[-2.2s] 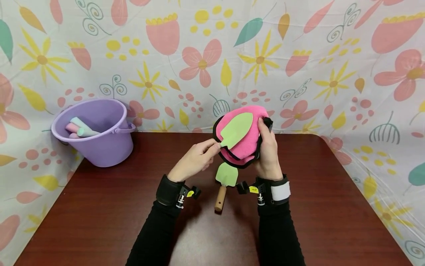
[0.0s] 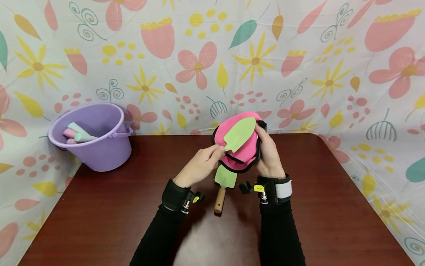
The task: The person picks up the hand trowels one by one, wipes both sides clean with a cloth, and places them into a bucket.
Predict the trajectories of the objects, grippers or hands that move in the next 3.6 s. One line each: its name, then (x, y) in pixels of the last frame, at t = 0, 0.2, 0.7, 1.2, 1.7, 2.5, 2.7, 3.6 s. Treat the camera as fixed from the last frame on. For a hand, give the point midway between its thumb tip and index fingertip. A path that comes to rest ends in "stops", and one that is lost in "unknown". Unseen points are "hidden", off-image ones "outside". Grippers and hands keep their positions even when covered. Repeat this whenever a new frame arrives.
green hand trowel with wooden handle: (230, 145) (231, 149) (221, 142) (212, 133) (215, 135) (221, 148) (220, 150) (193, 143)
pink cloth with black trim: (240, 143) (247, 138) (251, 136) (232, 141) (230, 141) (232, 143) (236, 142) (251, 136)
left hand: (228, 156) (228, 159) (222, 151) (216, 143) (219, 146) (221, 157) (220, 159) (193, 153)
right hand: (258, 121) (267, 118) (269, 118) (247, 123) (245, 122) (249, 123) (253, 123) (272, 120)

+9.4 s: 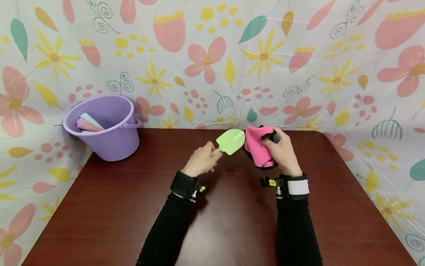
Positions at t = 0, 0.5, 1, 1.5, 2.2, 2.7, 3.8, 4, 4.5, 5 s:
green hand trowel with wooden handle: (222, 149) (212, 136) (215, 134) (218, 136) (224, 138) (225, 138) (221, 132) (222, 138) (227, 140) (230, 137)
pink cloth with black trim: (260, 146) (244, 137) (228, 140) (228, 139) (249, 134) (252, 135) (228, 146) (231, 144) (250, 137) (260, 127)
left hand: (225, 156) (215, 142) (219, 141) (221, 143) (225, 145) (225, 145) (222, 144) (225, 146) (227, 147) (232, 145)
right hand: (267, 135) (250, 125) (234, 128) (233, 127) (259, 123) (262, 125) (230, 140) (235, 135) (258, 126) (271, 117)

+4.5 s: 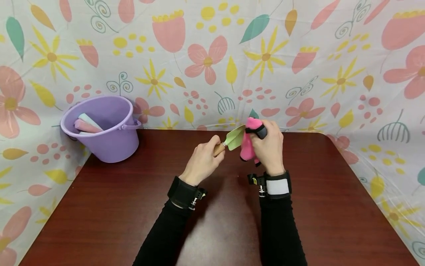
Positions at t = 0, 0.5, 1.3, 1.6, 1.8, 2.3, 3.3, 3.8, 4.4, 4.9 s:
green hand trowel with wooden handle: (228, 143) (231, 139) (242, 146) (243, 151) (244, 151) (238, 148) (228, 139) (236, 148) (224, 132) (235, 140)
pink cloth with black trim: (251, 140) (262, 129) (247, 131) (256, 129) (263, 128) (269, 127) (242, 136) (251, 133) (249, 136) (247, 136)
left hand: (227, 150) (233, 147) (246, 155) (247, 160) (246, 162) (239, 159) (232, 150) (238, 160) (230, 143) (239, 151)
right hand: (260, 128) (273, 119) (270, 114) (279, 115) (287, 116) (290, 116) (258, 116) (273, 115) (265, 115) (265, 115)

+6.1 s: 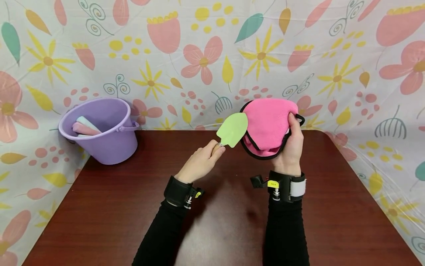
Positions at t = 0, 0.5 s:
green hand trowel with wooden handle: (224, 141) (207, 144)
left hand: (227, 153) (210, 153)

